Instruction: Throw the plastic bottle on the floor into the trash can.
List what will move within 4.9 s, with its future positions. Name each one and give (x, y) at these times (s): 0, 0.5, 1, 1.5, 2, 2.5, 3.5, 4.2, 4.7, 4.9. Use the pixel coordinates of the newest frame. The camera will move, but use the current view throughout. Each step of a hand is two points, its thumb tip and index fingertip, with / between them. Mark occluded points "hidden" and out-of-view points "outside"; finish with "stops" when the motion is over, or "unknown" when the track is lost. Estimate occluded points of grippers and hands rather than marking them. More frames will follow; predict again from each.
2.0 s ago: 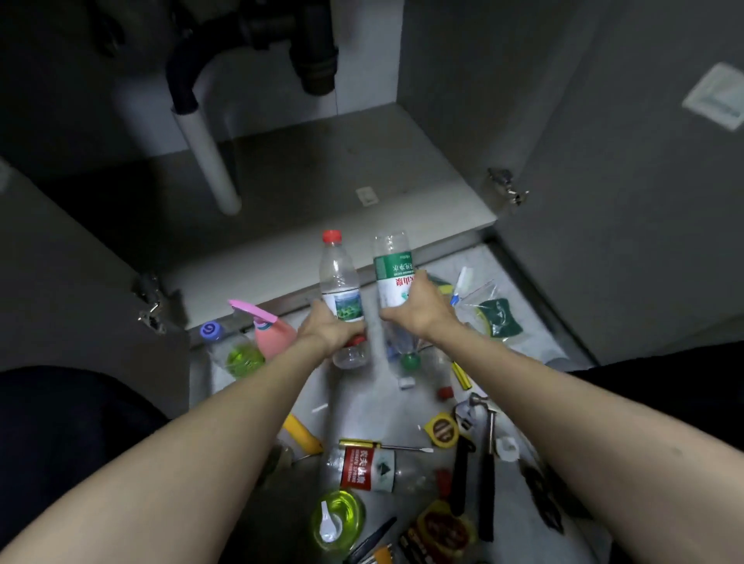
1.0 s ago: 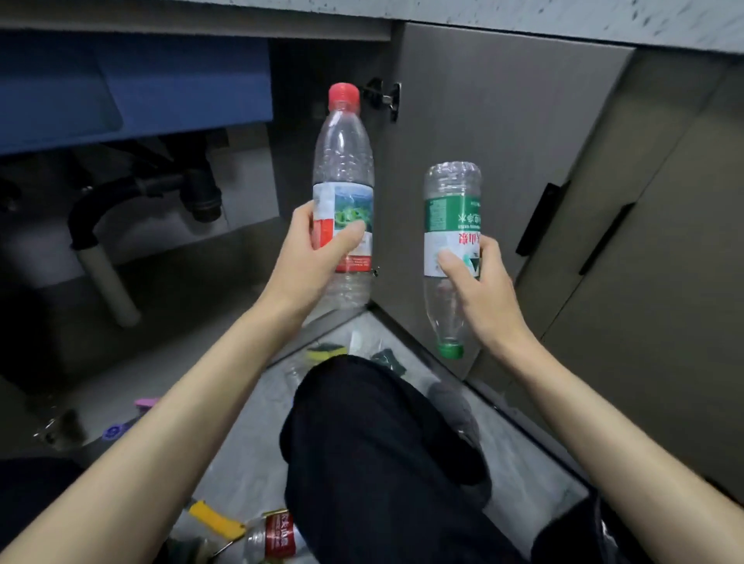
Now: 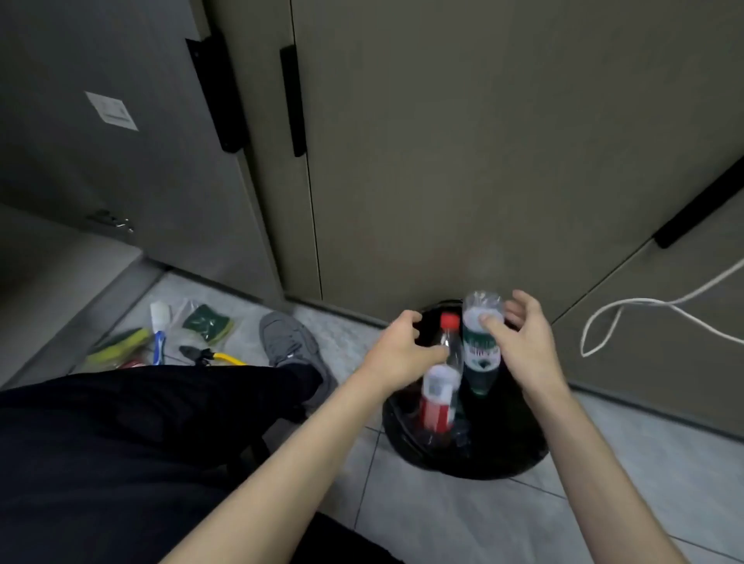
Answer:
red-capped water bottle: (441, 381) (429, 402) stops
red-label water bottle: outside outside outside outside outside (93, 531) outside outside (289, 346) (393, 387)
red-label water bottle: (131, 396) (131, 396) (131, 396) (131, 396) (131, 396) (134, 396) outside (165, 272) (464, 339) (512, 352)
left hand: (450, 348)/(426, 320) (105, 227)/(107, 248) outside (99, 554)/(104, 530) outside/(139, 517) outside/(98, 528) outside (15, 269)/(18, 255) (316, 377)/(308, 316) (410, 375)/(406, 316)
right hand: (481, 317)/(508, 292) (216, 215)/(200, 214) outside (177, 456)/(187, 449) (167, 408)/(176, 392) (127, 405)/(152, 374) outside (154, 254)/(184, 248) (452, 348)/(476, 318) (488, 362)/(534, 319)

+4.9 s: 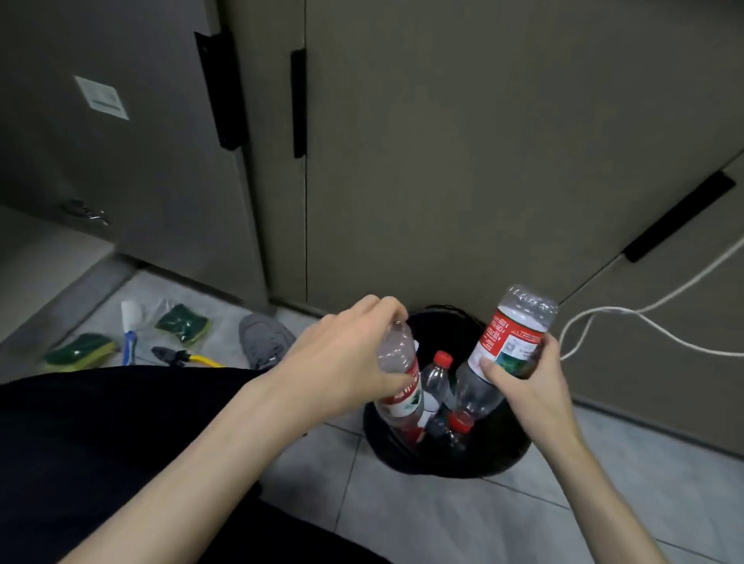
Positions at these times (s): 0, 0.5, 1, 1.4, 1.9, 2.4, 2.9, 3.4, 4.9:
red-label water bottle: (400, 384) (407, 370) (390, 384) stops
red-label water bottle: (502, 355) (473, 369) hidden hidden hidden hidden hidden hidden hidden
blue-label water bottle: (69, 422) (69, 422) (69, 422) (69, 422) (69, 422) (58, 422) (162, 394) (180, 393) (460, 309)
red and yellow snack wrapper: (200, 539) (200, 539) (200, 539) (200, 539) (200, 539) (200, 539) (200, 539) (200, 528) (362, 371)
left hand: (410, 374)/(406, 318) (404, 357)/(404, 331) (63, 203)/(60, 215) outside outside (55, 551)/(46, 562) (183, 522)/(171, 531) (218, 526)/(194, 531) (383, 354)/(372, 322)
right hand: (479, 364)/(520, 325) (454, 369)/(496, 333) (174, 241)/(168, 240) outside (117, 435)/(136, 417) (61, 450)/(90, 411) (170, 435)/(190, 392) (181, 432)/(203, 399) (429, 357)/(447, 316)

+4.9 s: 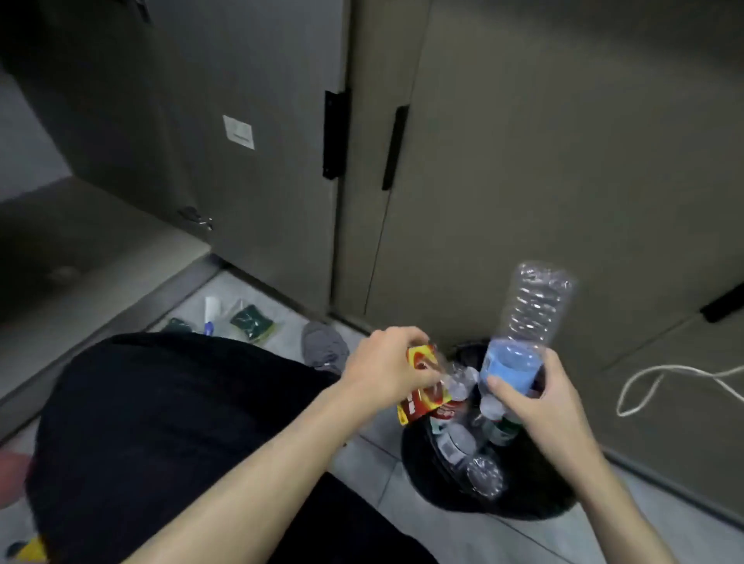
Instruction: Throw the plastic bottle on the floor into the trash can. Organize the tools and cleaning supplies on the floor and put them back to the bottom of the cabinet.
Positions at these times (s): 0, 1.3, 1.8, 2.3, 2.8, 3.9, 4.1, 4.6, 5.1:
green pump bottle: outside outside outside (114, 536) (58, 456) (44, 428) (15, 426) (8, 429) outside
pink spray bottle: (12, 477) (12, 477) (12, 477) (12, 477) (12, 477) outside outside stops
purple-capped bottle of green liquid: outside outside outside outside outside outside outside outside (11, 460)
left hand: (444, 373)/(435, 343) outside (121, 548)/outside (76, 510)/(67, 524) (48, 444)/(47, 443) outside outside outside (1, 446)/outside
right hand: (488, 384)/(508, 348) (83, 258)/(117, 258) (196, 466)/(206, 454) (180, 438)/(194, 434) (126, 414)/(137, 417) (4, 412)/(32, 411) outside/(0, 412) outside (79, 463)/(76, 431)

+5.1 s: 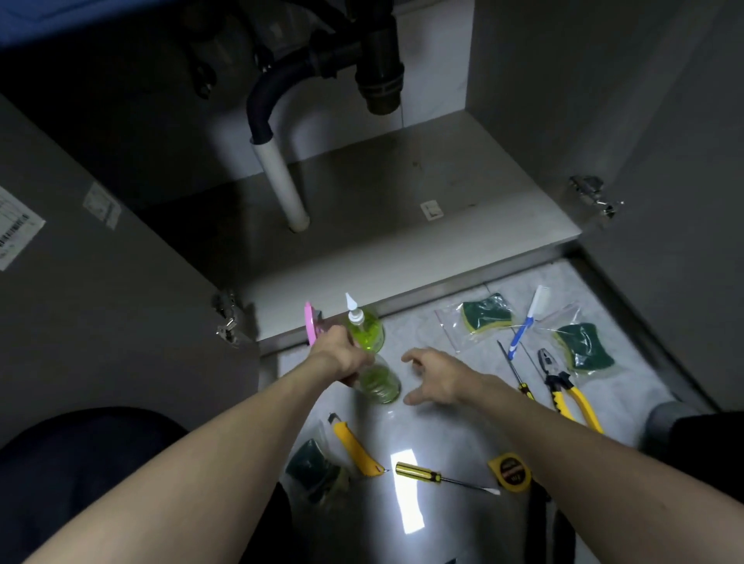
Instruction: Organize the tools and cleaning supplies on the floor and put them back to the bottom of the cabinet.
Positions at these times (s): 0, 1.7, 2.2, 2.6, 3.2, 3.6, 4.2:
pink spray bottle: (314, 328) (313, 346) stops
purple-capped bottle of green liquid: (374, 377) (382, 325) stops
bagged green and yellow sponge: (316, 470) (316, 470) (316, 470) (316, 470) (348, 427) (456, 351) (473, 321)
bagged green and yellow sponge: (582, 347) (582, 347) (582, 347) (582, 347) (582, 347) (595, 345) (600, 338)
left hand: (372, 360)/(360, 357) (302, 330)/(295, 330) (319, 355)/(297, 354) (342, 419)/(318, 429) (367, 426)/(333, 436) (470, 368)/(441, 342) (483, 341)/(466, 300)
right hand: (404, 404)/(406, 364) (369, 328)/(381, 309) (403, 353)/(418, 326) (491, 427)/(496, 413) (558, 420)/(554, 412) (598, 373)/(610, 363) (589, 347)/(625, 339)

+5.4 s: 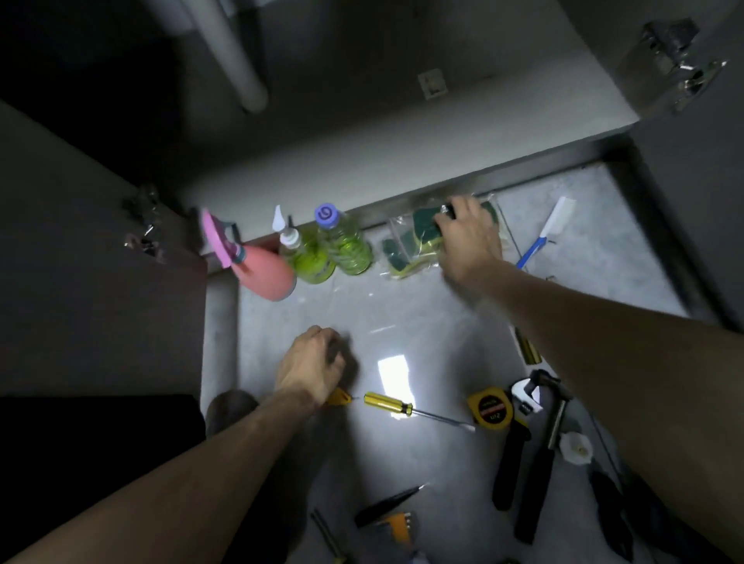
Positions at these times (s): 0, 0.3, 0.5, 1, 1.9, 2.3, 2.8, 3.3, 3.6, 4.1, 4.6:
yellow utility knife: (338, 397) (338, 397) (338, 397) (339, 367) (402, 404) (414, 407) (417, 399) stops
yellow flathead screwdriver: (410, 409) (410, 409) (410, 409) (417, 440) (457, 459) stops
claw hammer: (545, 454) (545, 454) (545, 454) (545, 454) (550, 458) (570, 453) (450, 393) (327, 387) (329, 385) (296, 388) (293, 386)
black and yellow screwdriver: (331, 544) (331, 544) (331, 544) (331, 544) (331, 544) (331, 544) (331, 544) (331, 544) (331, 544) (331, 544) (362, 511)
small yellow screwdriver: hidden hidden hidden hidden (374, 448) (391, 456) (374, 424) stops
left hand: (337, 357)/(338, 346) (315, 393)/(308, 397) (330, 393)/(318, 405) (352, 399)/(335, 394) (398, 419)/(388, 431) (395, 424)/(401, 425) (318, 416)/(315, 420) (318, 400)/(317, 409) (348, 403)/(328, 405) (303, 409)/(290, 411) (299, 406)/(289, 407)
right hand: (445, 246)/(438, 216) (419, 315)/(406, 300) (392, 402)/(400, 384) (435, 448)/(435, 435) (528, 480)/(546, 485) (552, 475)/(555, 485) (458, 425)/(458, 412) (353, 421)/(342, 414) (405, 473)/(419, 496) outside (355, 531)/(387, 529)

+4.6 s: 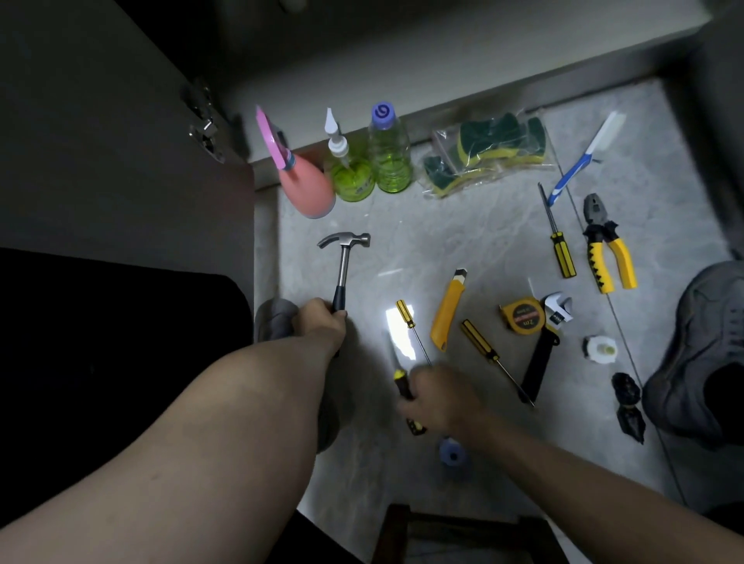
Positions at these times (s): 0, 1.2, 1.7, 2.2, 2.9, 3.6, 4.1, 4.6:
claw hammer: (341, 287) (329, 256) stops
black and yellow screwdriver: (405, 392) (443, 258) stops
small yellow screwdriver: (412, 327) (414, 334) (415, 293) (429, 287) stops
yellow-handled pliers: (606, 243) (606, 243) (602, 236) (454, 242) (357, 268) (358, 266) (354, 264) (353, 261)
adjustable wrench: (545, 344) (545, 344) (545, 344) (545, 344) (545, 344) (553, 333) (571, 329) (557, 288)
left hand: (342, 309)/(332, 311) (410, 298)/(390, 302) (417, 272)/(404, 270) (357, 273)/(357, 277) (379, 277)/(340, 282) (380, 289)/(348, 282) (372, 284)/(345, 277) (368, 277)/(342, 277)
right hand: (400, 405)/(429, 403) (465, 240)/(482, 256) (581, 265)/(613, 264) (444, 269)/(465, 253) (443, 281)/(448, 299) (522, 352)/(538, 373) (546, 355)/(556, 370) (529, 317)/(542, 321)

